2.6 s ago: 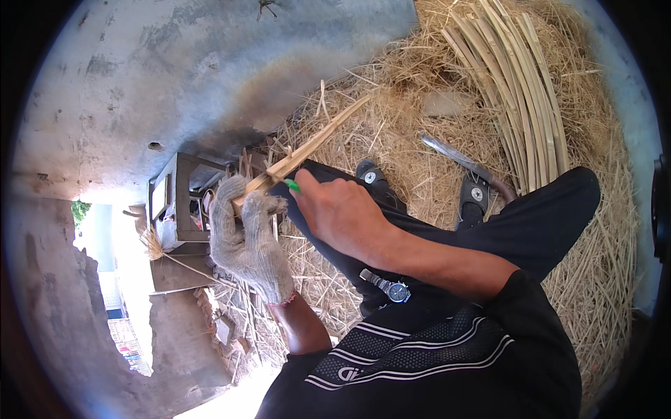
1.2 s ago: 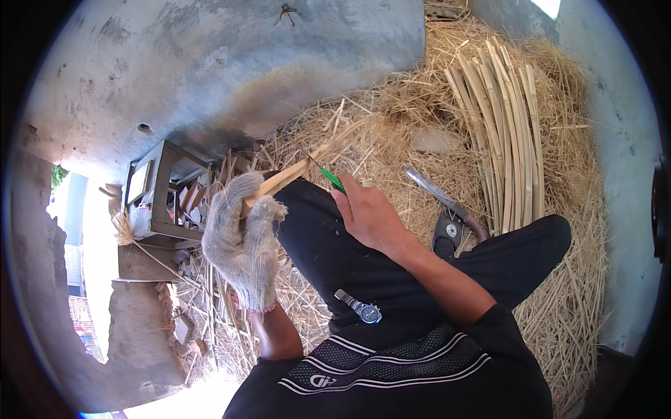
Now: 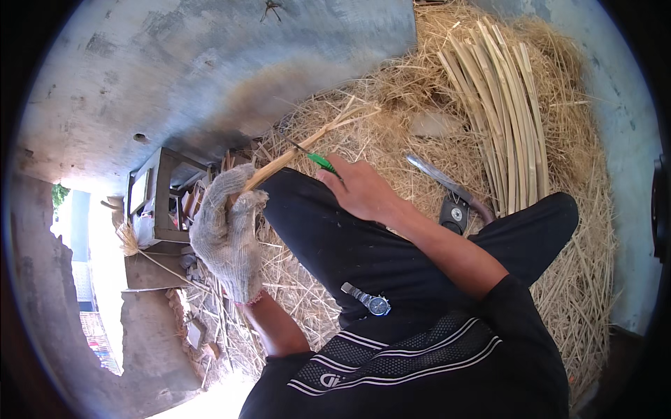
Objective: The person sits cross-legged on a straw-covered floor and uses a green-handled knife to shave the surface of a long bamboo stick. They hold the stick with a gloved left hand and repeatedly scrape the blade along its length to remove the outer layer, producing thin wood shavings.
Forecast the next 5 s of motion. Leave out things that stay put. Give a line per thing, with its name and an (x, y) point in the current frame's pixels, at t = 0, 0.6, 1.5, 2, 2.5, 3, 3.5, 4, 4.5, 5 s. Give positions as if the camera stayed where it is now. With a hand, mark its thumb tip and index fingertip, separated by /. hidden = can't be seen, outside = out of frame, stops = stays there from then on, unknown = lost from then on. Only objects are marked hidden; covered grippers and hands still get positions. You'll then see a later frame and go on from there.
long bamboo stick: (298, 149) (323, 133) (324, 137) (319, 123) (314, 122) (308, 135) (306, 157) (303, 156) (317, 153) (343, 152)
green-handled knife: (312, 157) (350, 137) (312, 164) (330, 129) (339, 128) (286, 166) (367, 147) (283, 183) (339, 184) (383, 193)
left hand: (250, 191)/(242, 172) (264, 188)/(254, 172) (272, 213)/(272, 196) (248, 164)/(242, 151) (252, 161)/(245, 142) (263, 182)/(230, 158) (267, 192)/(250, 175) (270, 194)/(246, 177) (282, 195)/(259, 176) (298, 192)/(281, 176)
right hand: (323, 170)/(331, 165) (348, 154)/(358, 151) (328, 174)/(339, 171) (334, 140)/(345, 139) (342, 138)/(351, 143) (298, 193)/(312, 187) (365, 161)/(372, 157) (301, 199)/(312, 193) (343, 204)/(354, 199) (381, 192)/(388, 191)

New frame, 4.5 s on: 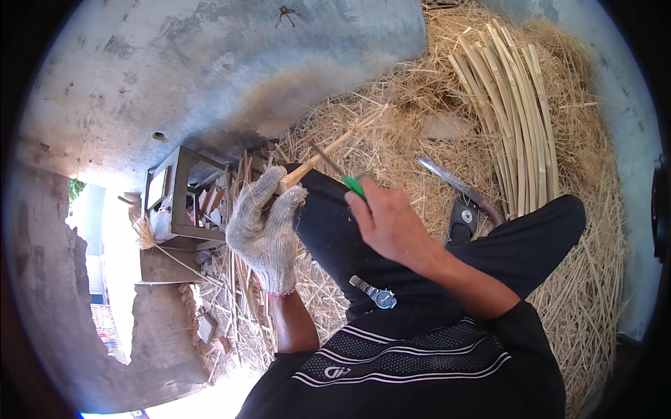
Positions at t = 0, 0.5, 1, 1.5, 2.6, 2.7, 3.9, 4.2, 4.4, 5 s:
long bamboo stick: (327, 151) (350, 150) (349, 146) (335, 149) (348, 156) (346, 157) (339, 138) (341, 132) (346, 134) (326, 142)
green-handled knife: (348, 180) (392, 192) (340, 173) (312, 189) (335, 180) (334, 180) (379, 152) (360, 151) (362, 151) (313, 162)
left hand: (295, 189)/(274, 171) (308, 185)/(293, 170) (310, 179)/(294, 183) (283, 177)/(278, 188) (317, 197)/(300, 188) (313, 196)/(296, 188) (313, 170)/(293, 164) (304, 157)/(287, 153) (310, 163)/(294, 162) (276, 169)/(269, 170)
right hand: (352, 200)/(362, 195) (390, 191)/(397, 191) (340, 197)/(350, 191) (338, 194)/(349, 191) (340, 198)/(349, 192) (337, 197)/(346, 191) (371, 169)/(377, 167) (360, 165)/(367, 170) (363, 165)/(370, 166) (321, 174)/(330, 169)

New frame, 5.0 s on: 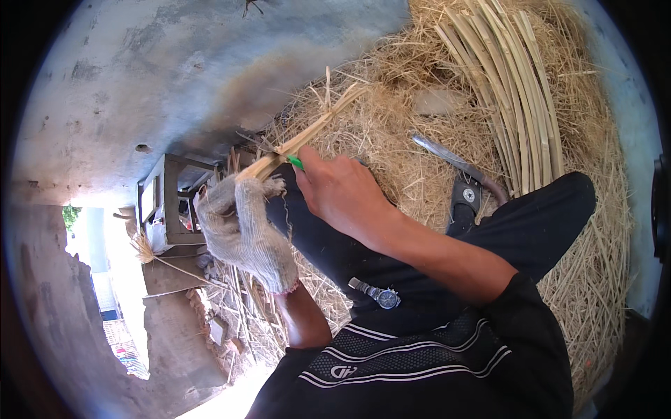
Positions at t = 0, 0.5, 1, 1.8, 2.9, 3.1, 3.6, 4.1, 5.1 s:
long bamboo stick: (300, 138) (307, 143) (298, 141) (297, 153) (310, 151) (304, 150) (303, 149) (299, 153) (285, 151)
green-handled knife: (291, 159) (320, 153) (329, 134) (306, 149) (349, 141) (327, 156) (326, 151) (323, 146) (316, 165)
left hand: (246, 178)/(239, 180) (255, 183)/(247, 181) (244, 183)/(237, 181) (254, 183)/(248, 184) (272, 193)/(256, 189) (258, 193)/(246, 189) (262, 190)/(249, 183) (263, 196)/(250, 187) (241, 196)/(236, 190)
right hand: (302, 172)/(311, 164) (328, 161)/(335, 158) (327, 152)/(335, 144) (319, 160)/(326, 153) (342, 149)/(353, 145) (332, 156)/(342, 151) (329, 160)/(337, 155) (322, 161)/(329, 155) (319, 173)/(327, 165)

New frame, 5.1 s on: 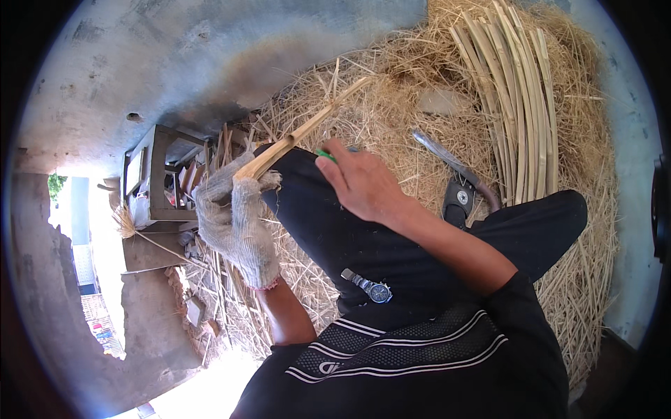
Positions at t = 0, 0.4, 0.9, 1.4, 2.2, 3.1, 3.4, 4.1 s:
long bamboo stick: (297, 135) (305, 135) (315, 133) (322, 125) (302, 132) (291, 140) (313, 140) (303, 136)
green-handled knife: (322, 154) (308, 157) (339, 135) (339, 129) (331, 129) (315, 135) (346, 132) (333, 130)
left hand: (243, 179)/(237, 171) (257, 180)/(242, 171) (262, 180)/(249, 169) (271, 177)/(257, 168) (240, 181)/(234, 170) (238, 181)/(234, 172) (255, 187)/(247, 175) (249, 181)/(238, 171)
right hand: (325, 162)/(333, 155) (323, 158)/(333, 154) (338, 147)/(344, 140) (336, 149)/(344, 146) (327, 154)/(333, 151) (317, 145)/(325, 141) (339, 145)/(348, 142) (336, 136)/(345, 135)

